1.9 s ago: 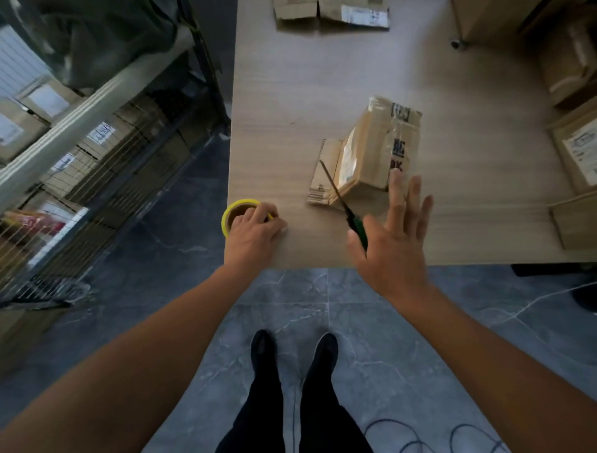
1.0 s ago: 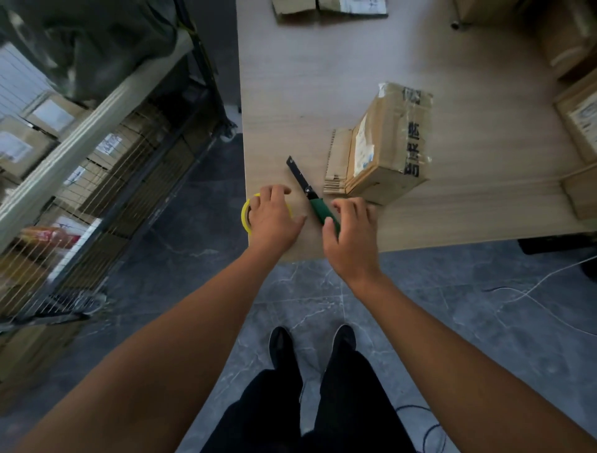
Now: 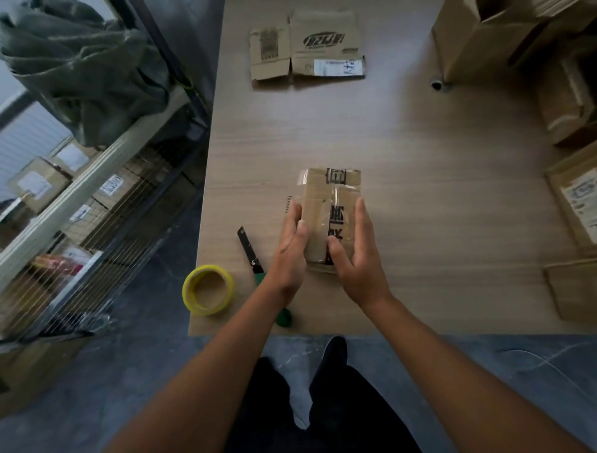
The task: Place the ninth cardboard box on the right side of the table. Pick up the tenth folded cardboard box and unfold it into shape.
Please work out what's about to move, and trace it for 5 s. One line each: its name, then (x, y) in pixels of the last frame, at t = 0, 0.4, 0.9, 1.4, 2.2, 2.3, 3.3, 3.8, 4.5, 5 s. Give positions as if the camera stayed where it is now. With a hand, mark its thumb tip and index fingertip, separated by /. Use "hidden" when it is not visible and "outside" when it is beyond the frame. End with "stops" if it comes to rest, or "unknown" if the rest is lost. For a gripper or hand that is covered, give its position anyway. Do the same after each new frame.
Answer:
small cardboard box with black-printed tape: (328, 217) (331, 222) (339, 229) (363, 188) (382, 255) (380, 255) (385, 263) (383, 263) (459, 156) (547, 86)
left hand: (308, 223)/(295, 205) (327, 179)/(304, 157) (312, 166)/(311, 171) (337, 187)/(349, 184) (389, 289)/(395, 287) (401, 293)/(396, 302) (406, 230)/(382, 211) (385, 183)/(370, 179) (441, 147)/(440, 140) (551, 58)/(533, 75)
right hand: (332, 235)/(361, 201) (335, 231)/(360, 197) (344, 180)/(344, 179) (462, 165)/(418, 182) (439, 290)/(437, 256) (437, 283)/(435, 256) (398, 314)/(439, 258) (395, 311)/(439, 257) (574, 179)/outside outside

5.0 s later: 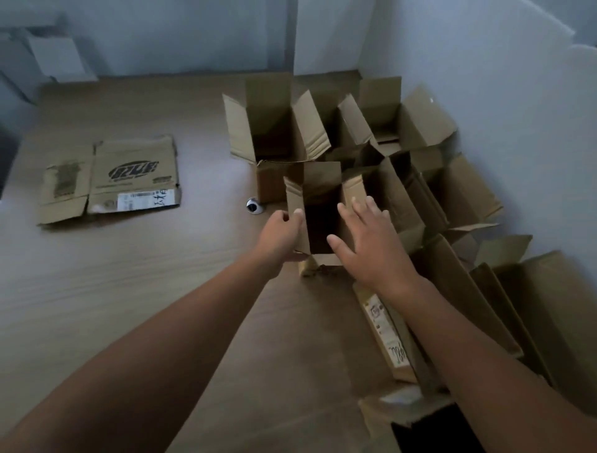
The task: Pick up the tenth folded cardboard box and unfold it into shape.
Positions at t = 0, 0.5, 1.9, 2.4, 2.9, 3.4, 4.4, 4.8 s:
cardboard box with oval logo: (112, 179) (112, 179) (125, 375) outside outside outside outside outside
left hand: (300, 211)/(298, 220) (136, 209)/(118, 205) (27, 394)/(67, 365) outside/(23, 400) outside outside/(37, 411) outside/(40, 432) outside
right hand: (332, 233)/(341, 201) (172, 207)/(183, 174) (187, 355)/(203, 314) outside/(164, 432) outside/(198, 390) outside/(179, 395) outside/(120, 429) outside/(85, 428)

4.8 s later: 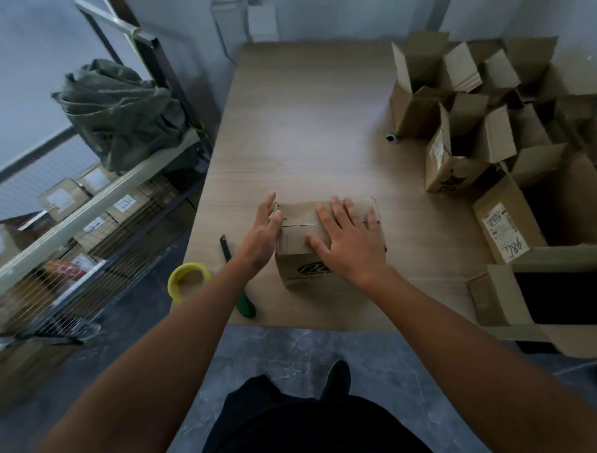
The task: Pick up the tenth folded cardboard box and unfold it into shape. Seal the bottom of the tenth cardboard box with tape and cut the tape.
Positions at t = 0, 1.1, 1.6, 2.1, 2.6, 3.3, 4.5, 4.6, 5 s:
cardboard box with oval logo: (326, 238) (298, 259) (306, 264) (303, 283) (318, 281) (326, 274) (300, 272) stops
yellow tape roll: (190, 283) (232, 225) (266, 231) (282, 252) (290, 250) (294, 258) (216, 276) (221, 283) (231, 276)
left hand: (280, 212)/(275, 194) (235, 253)/(240, 240) (270, 260)/(275, 239) (281, 283)/(280, 264) (303, 285)/(284, 273) (308, 279)/(282, 279) (253, 255)/(244, 252) (255, 261)/(243, 262) (254, 262)/(246, 234)
right hand: (310, 234)/(322, 201) (283, 253)/(299, 223) (298, 244)/(303, 222) (316, 257)/(317, 263) (339, 257)/(346, 265) (359, 257)/(362, 264) (312, 252)/(324, 227) (311, 253)/(324, 227) (321, 248)/(318, 227)

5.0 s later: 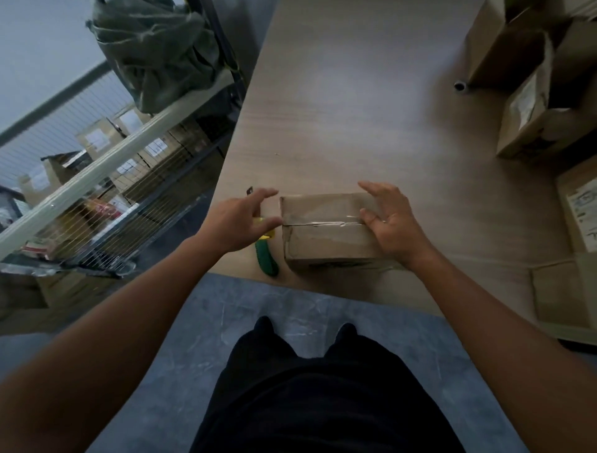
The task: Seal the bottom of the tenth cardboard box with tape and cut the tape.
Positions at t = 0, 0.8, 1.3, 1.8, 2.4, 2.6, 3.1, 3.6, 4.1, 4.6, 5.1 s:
cardboard box with oval logo: (333, 230) (355, 225) (351, 228) (352, 227) (342, 220) (342, 216) (353, 207) (327, 204) (334, 201) stops
yellow tape roll: (257, 231) (277, 205) (277, 208) (264, 217) (250, 228) (245, 219) (259, 223) (254, 282) (282, 324) (265, 268) (292, 178)
green-handled utility knife: (261, 243) (261, 243) (265, 298) (291, 221) (282, 231) (279, 234) (318, 214) (317, 224) (334, 298) (312, 225) (403, 171)
left hand: (282, 218)/(277, 186) (292, 203)/(309, 181) (292, 205)/(308, 183) (291, 207)/(288, 192) (274, 216)/(274, 216) (259, 212)/(259, 213) (267, 213)/(275, 223) (268, 264)/(273, 267) (280, 281)/(314, 303) (260, 259)/(279, 223) (314, 164)/(320, 156)
right hand: (361, 210)/(360, 186) (243, 264)/(265, 244) (265, 303)/(273, 299) (291, 231)/(311, 233) (284, 234)/(314, 235) (283, 237)/(314, 237) (299, 224)/(332, 225) (309, 242)/(328, 224) (305, 299)/(321, 309) (302, 236)/(298, 257) (383, 180)/(372, 197)

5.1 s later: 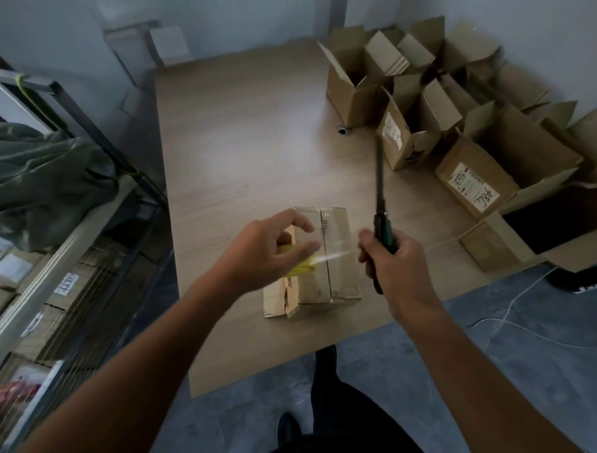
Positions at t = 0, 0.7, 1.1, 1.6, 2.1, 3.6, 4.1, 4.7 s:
cardboard box with oval logo: (317, 260) (309, 259) (321, 258) (320, 254) (317, 253) (334, 254) stops
yellow tape roll: (296, 260) (265, 224) (274, 234) (277, 238) (277, 238) (327, 317) (386, 359) (307, 308)
green-handled utility knife: (382, 219) (358, 213) (344, 193) (335, 198) (333, 190) (372, 268) (417, 306) (413, 248)
left hand: (312, 242)/(309, 232) (294, 212)/(284, 212) (295, 216)/(284, 220) (298, 216)/(287, 220) (299, 216)/(283, 223) (331, 288)/(348, 289) (393, 354)/(386, 317) (345, 282)/(323, 274)
right hand: (364, 230)/(362, 246) (344, 220)/(347, 228) (340, 199)/(344, 207) (332, 207)/(333, 217) (327, 195)/(335, 212) (354, 289)/(353, 289) (406, 318)/(405, 333) (402, 258)/(401, 272)

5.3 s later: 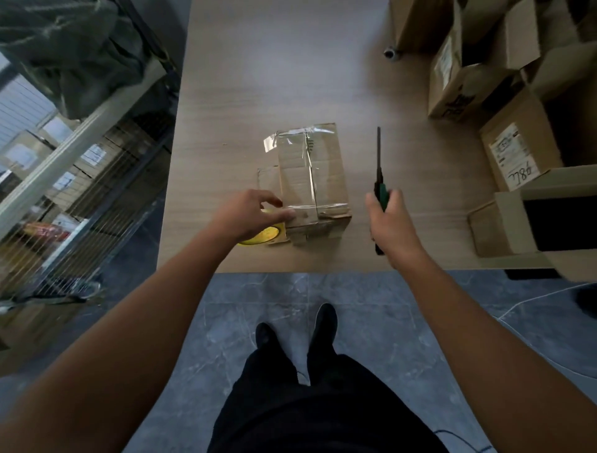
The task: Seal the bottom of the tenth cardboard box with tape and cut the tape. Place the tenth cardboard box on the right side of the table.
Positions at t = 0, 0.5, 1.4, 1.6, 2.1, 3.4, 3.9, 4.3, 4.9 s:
cardboard box with oval logo: (308, 182) (316, 176) (309, 178) (307, 179) (309, 182) (324, 174) (322, 169) (322, 172) (316, 151)
yellow tape roll: (258, 231) (271, 230) (169, 240) (173, 245) (174, 245) (177, 249) stops
green-handled utility knife: (380, 187) (313, 212) (303, 240) (286, 249) (230, 220) stops
left hand: (295, 211)/(281, 206) (276, 216)/(278, 206) (206, 243)/(197, 244) (201, 257)/(199, 254) (205, 252)/(199, 228) (314, 148)/(292, 122) (322, 186)/(291, 161) (294, 184)/(289, 173) (280, 189)/(283, 156)
right hand: (367, 192)/(373, 203) (309, 217)/(323, 214) (299, 250)/(312, 267) (280, 258)/(304, 268) (230, 237)/(244, 225) (327, 147)/(335, 116) (329, 147)/(339, 117) (339, 177)/(359, 159) (393, 121)/(360, 143)

